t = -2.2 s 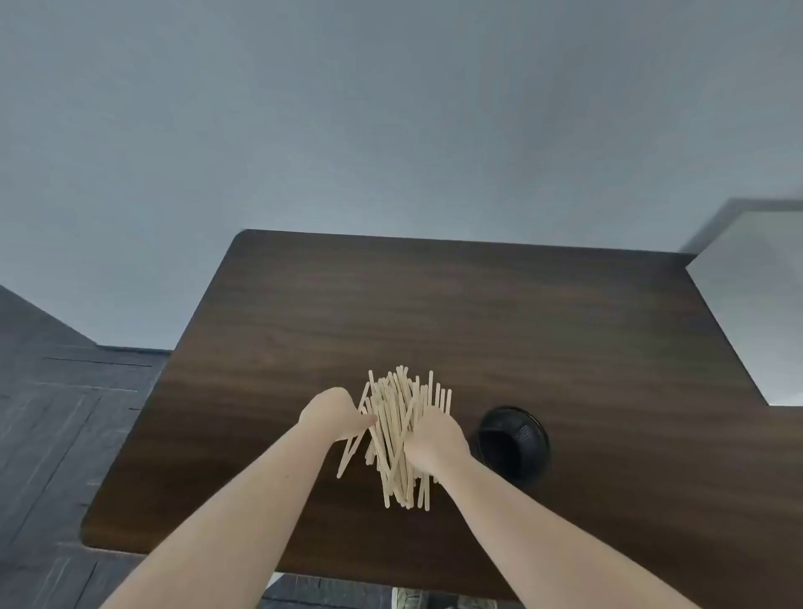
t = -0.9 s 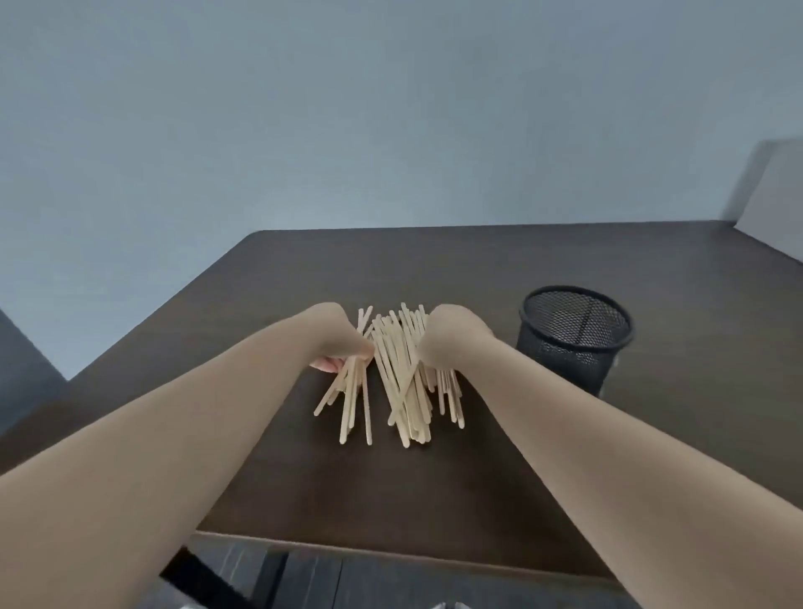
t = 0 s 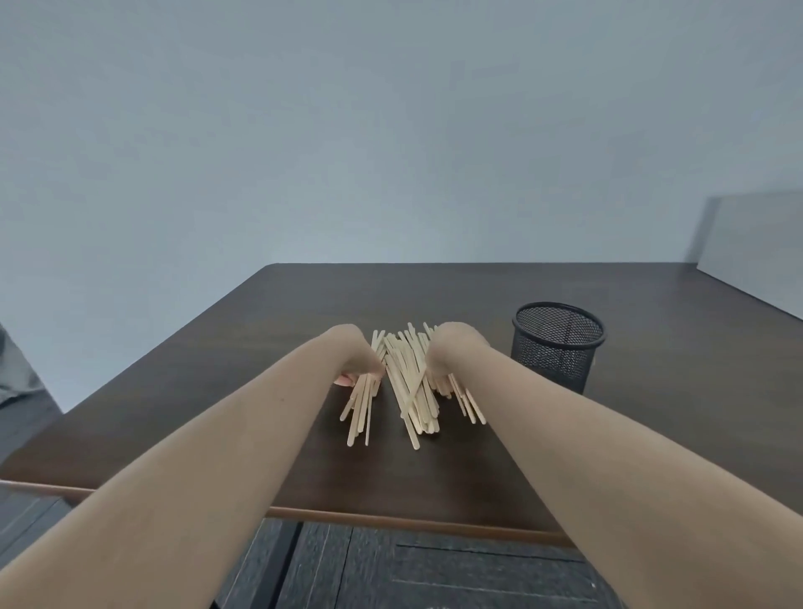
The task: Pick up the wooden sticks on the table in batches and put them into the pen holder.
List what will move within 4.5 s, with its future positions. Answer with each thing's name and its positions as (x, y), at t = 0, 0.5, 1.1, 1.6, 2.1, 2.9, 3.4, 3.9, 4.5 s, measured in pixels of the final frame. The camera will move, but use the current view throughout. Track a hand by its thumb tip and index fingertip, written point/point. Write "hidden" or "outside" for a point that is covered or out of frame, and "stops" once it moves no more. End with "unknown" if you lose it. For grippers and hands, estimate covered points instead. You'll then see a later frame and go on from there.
bunch of wooden sticks: (366, 384) (356, 354) (332, 299) (342, 342) (353, 326) (539, 278) (539, 334) hidden hidden
bunch of wooden sticks: (454, 375) (448, 342) (458, 295) (455, 331) (459, 322) (592, 276) (566, 348) hidden hidden
left hand: (374, 373)/(366, 368) (345, 362)/(350, 363) (342, 284)/(333, 322) (356, 291)/(342, 325) (364, 274)/(350, 310) (571, 214)/(568, 255) (510, 185)/(471, 197) (382, 350)/(356, 361) (387, 368)/(359, 370)
right hand: (450, 366)/(447, 359) (444, 345)/(449, 334) (437, 276)/(451, 315) (427, 290)/(452, 328) (437, 268)/(458, 311) (570, 222)/(567, 249) (584, 193)/(582, 200) (420, 333)/(434, 348) (407, 373)/(430, 362)

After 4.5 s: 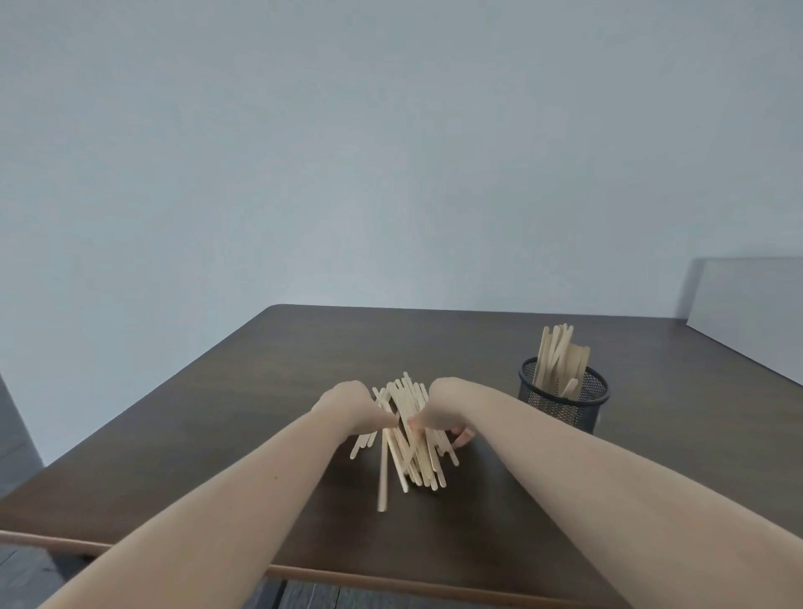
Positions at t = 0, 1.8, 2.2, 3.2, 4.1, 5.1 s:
bunch of wooden sticks: (375, 431) hidden (346, 403) (363, 383) (421, 292) (550, 391)
bunch of wooden sticks: (429, 431) hidden (447, 391) (445, 350) (504, 282) (575, 393)

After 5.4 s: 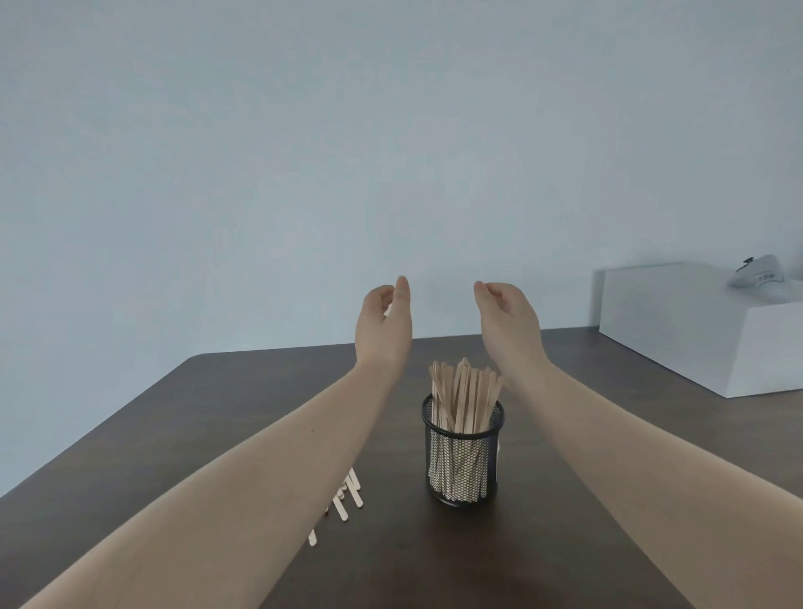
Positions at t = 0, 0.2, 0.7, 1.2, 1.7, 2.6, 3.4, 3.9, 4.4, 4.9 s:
bunch of wooden sticks: hidden (296, 489) (296, 489) (295, 492) (290, 495) (258, 497) (265, 392) (268, 428) (272, 436) (338, 337)
bunch of wooden sticks: hidden (331, 470) (331, 470) (328, 472) (330, 471) (338, 443) (344, 386) (341, 419) (340, 429) (395, 308)
left hand: (399, 279)/(394, 285) (331, 339)/(324, 347) (300, 453)/(272, 437) (311, 463)/(280, 443) (302, 464)/(282, 452) (282, 474)/(270, 467) (280, 373)/(274, 405) (287, 389)/(274, 423) (286, 378)/(271, 420) (353, 279)/(337, 309)
right hand: (483, 279)/(477, 281) (441, 257)/(439, 258) (329, 434)/(350, 428) (315, 462)/(333, 435) (317, 466)/(332, 437) (336, 463)/(342, 443) (331, 372)/(340, 401) (317, 385)/(333, 412) (321, 371)/(344, 408) (374, 240)/(398, 283)

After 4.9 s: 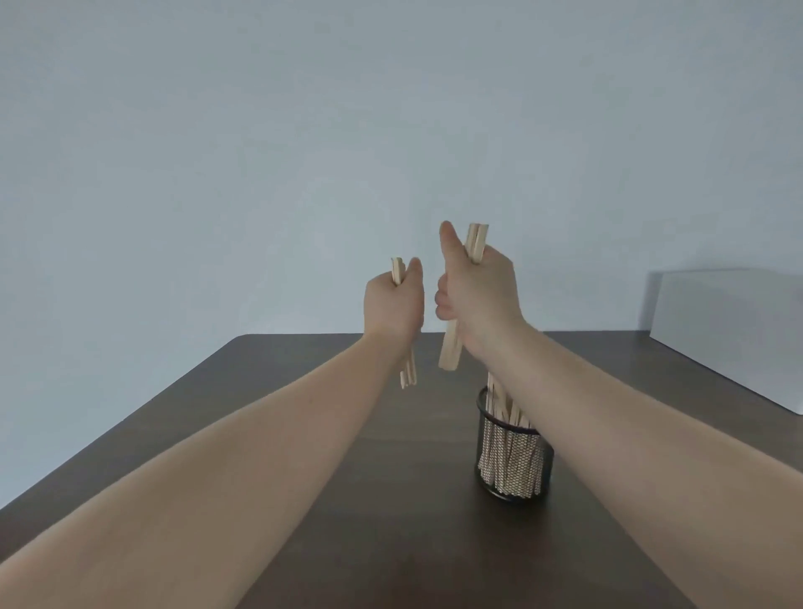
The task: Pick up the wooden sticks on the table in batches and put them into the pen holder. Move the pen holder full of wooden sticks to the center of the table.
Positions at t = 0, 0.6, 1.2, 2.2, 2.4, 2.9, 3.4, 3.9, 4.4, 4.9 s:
black mesh pen holder: (513, 451) (513, 451) (513, 451) (513, 451) (513, 451) (513, 451) (513, 451) (509, 441) (504, 413) (501, 410)
bunch of wooden sticks: (403, 323) (501, 340) hidden hidden hidden hidden hidden hidden hidden hidden
bunch of wooden sticks: (464, 296) (540, 339) hidden hidden hidden hidden hidden hidden hidden hidden
left hand: (415, 267)/(401, 295) (527, 273)/(533, 313) (503, 275)/(506, 304) (394, 340)/(408, 355) (395, 344)/(409, 359) (401, 354)/(412, 370) (396, 361)/(408, 377) (400, 369)/(410, 383) (394, 377)/(404, 391) (392, 378)/(402, 394)
right hand: (443, 227)/(467, 272) (520, 280)/(502, 310) (532, 276)/(515, 295) (467, 358)/(479, 355) (492, 356)/(492, 355) (502, 360)/(479, 369) (549, 412)/(532, 393) (516, 482)/(490, 417) (469, 430)/(517, 402) (504, 452)/(523, 380)

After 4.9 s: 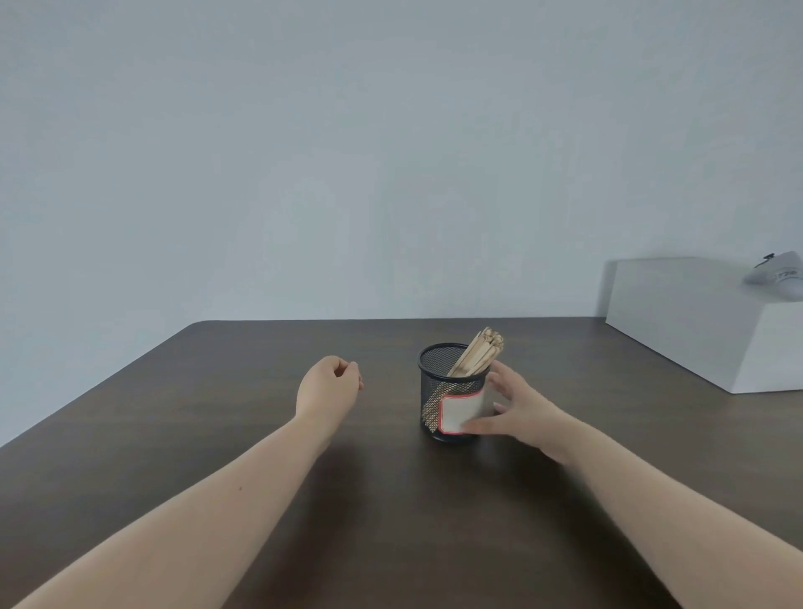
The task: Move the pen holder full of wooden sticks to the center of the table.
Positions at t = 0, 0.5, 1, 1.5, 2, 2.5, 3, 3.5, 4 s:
black mesh pen holder: (453, 393) (443, 390) (441, 387) (433, 375) (424, 352) (416, 329) (417, 318) (418, 312) (417, 310)
left hand: (346, 363)/(356, 378) (340, 372)/(353, 389) (336, 375)/(349, 392) (339, 375)/(349, 389) (357, 350)/(362, 361) (370, 336)/(371, 340) (375, 333)/(376, 338) stops
right hand: (455, 434)/(478, 364) (426, 411)/(454, 375) (428, 434)/(459, 379) (422, 415)/(448, 372) (414, 387)/(436, 350) (407, 360)/(426, 331) (406, 346)/(419, 324) (406, 338)/(418, 318) (404, 337)/(421, 319)

